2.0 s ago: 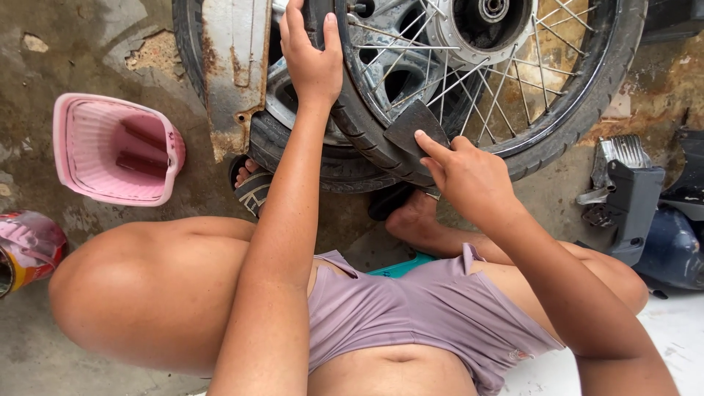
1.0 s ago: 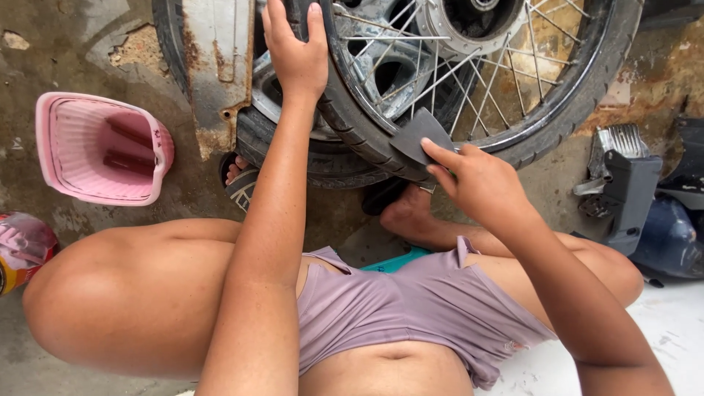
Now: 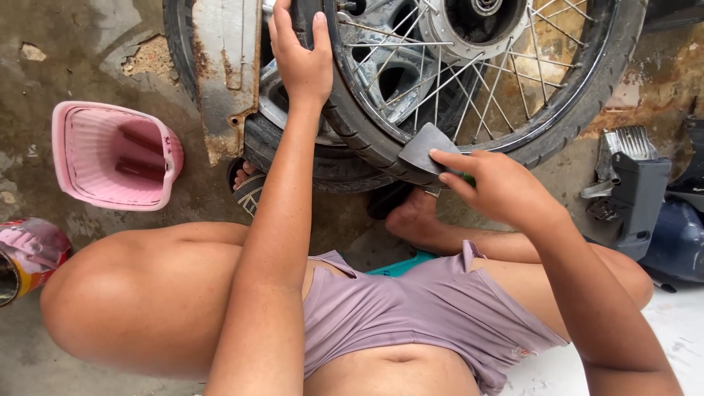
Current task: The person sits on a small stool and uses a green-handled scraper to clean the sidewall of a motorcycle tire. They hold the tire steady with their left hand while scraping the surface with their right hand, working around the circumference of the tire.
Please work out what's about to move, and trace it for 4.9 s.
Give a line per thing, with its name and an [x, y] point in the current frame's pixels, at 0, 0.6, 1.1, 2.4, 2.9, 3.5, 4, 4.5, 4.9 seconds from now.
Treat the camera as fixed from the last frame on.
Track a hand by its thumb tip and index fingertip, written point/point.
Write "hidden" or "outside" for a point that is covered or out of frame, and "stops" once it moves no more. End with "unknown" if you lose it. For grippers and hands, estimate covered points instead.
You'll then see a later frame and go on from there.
green-handled metal scraper: [437, 155] [430, 146] [428, 153] [415, 158] [397, 123] [406, 128] [409, 118] [426, 125] [424, 132]
left hand: [315, 17]/outside [315, 15]/outside [315, 15]/outside [312, 6]/outside [314, 7]/outside [299, 11]/outside [320, 14]/outside [323, 37]/[298, 6] [342, 90]/[306, 67]
right hand: [446, 179]/[431, 156] [444, 169]/[426, 147] [440, 177]/[422, 153] [477, 198]/[414, 153] [410, 148]/[390, 123] [413, 150]/[400, 127] [416, 138]/[400, 111] [433, 143]/[417, 121] [432, 147]/[417, 126]

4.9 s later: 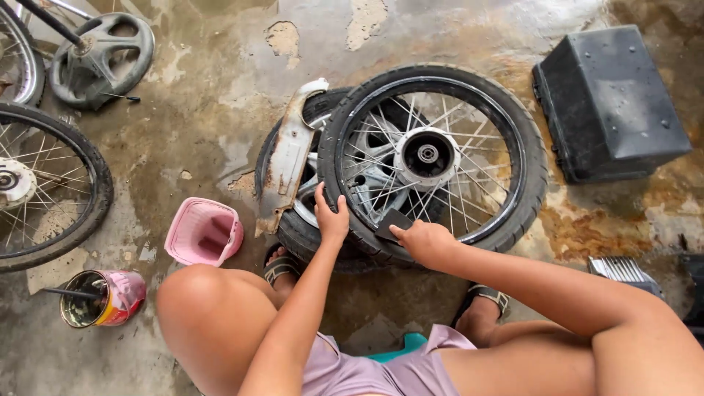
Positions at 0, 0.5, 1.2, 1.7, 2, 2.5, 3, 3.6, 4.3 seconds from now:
green-handled metal scraper: [397, 230] [408, 235] [385, 222] [379, 217] [376, 212] [364, 194] [359, 184] [384, 221] [430, 244]
left hand: [341, 197]/[321, 183] [337, 180]/[320, 163] [321, 173]/[318, 158] stops
right hand: [402, 241]/[394, 226] [413, 249]/[404, 233] [389, 236]/[382, 219] [382, 229]/[375, 211] [378, 224]/[372, 206] [367, 208]/[359, 192] [361, 195]/[354, 180] [388, 233]/[380, 220] [440, 262]/[426, 245]

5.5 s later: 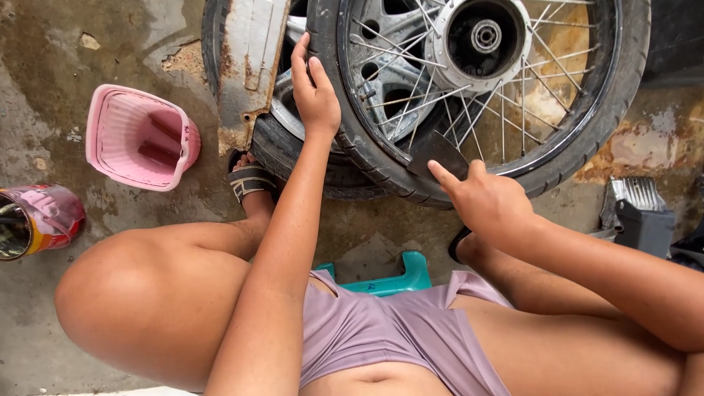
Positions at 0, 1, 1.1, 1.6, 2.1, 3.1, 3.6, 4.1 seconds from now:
green-handled metal scraper: [440, 164] [419, 146] [429, 156] [420, 152] [416, 150] [446, 162] [419, 155] [420, 159]
right hand: [462, 196]/[434, 164] [449, 174]/[410, 143] [466, 188]/[422, 156] [447, 185]/[410, 155] [443, 181]/[407, 152] [451, 186]/[437, 161] [424, 176]/[410, 153] [427, 179]/[412, 159]

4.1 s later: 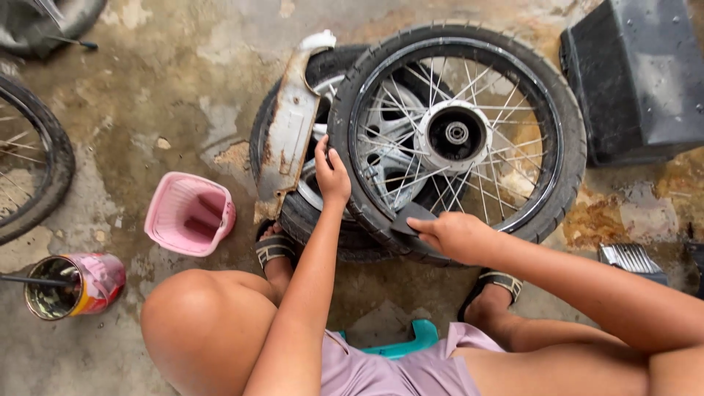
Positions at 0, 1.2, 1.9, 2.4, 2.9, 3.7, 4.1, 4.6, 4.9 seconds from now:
green-handled metal scraper: [416, 222] [415, 220] [422, 217] [412, 213] [412, 212] [415, 217] [425, 224] [402, 207] [400, 203]
left hand: [330, 151]/[326, 136] [347, 162]/[325, 145] stops
right hand: [423, 238]/[409, 223] [420, 232]/[408, 215] [431, 233]/[416, 215] [421, 229]/[406, 209] [420, 228]/[405, 210] [421, 240]/[408, 216] [434, 246]/[419, 225] [406, 225]/[394, 206] [406, 223]/[392, 201]

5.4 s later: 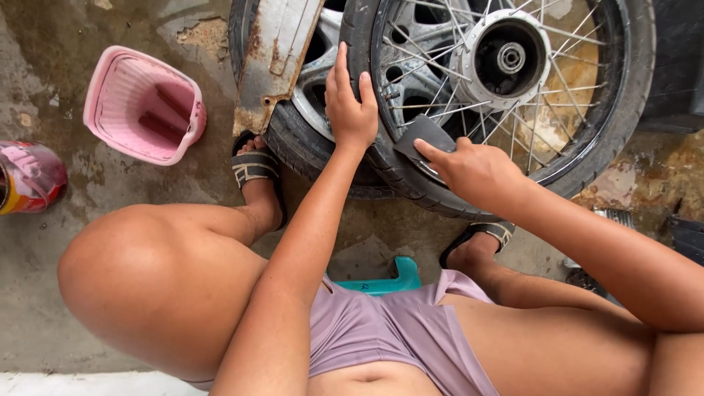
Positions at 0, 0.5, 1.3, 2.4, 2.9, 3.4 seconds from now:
green-handled metal scraper: [427, 144] [428, 141] [429, 145] [450, 174] [463, 181] [467, 183]
left hand: [363, 75]/[343, 45] [363, 75]/[344, 45] [362, 74]/[342, 44] [372, 98]/[337, 67] [388, 141]/[347, 113] [371, 74]/[338, 50]
right hand: [435, 168]/[418, 142] [432, 166]/[419, 139] [457, 173]/[422, 143] [468, 199]/[446, 170] [471, 202]/[452, 180] [473, 205]/[459, 182]

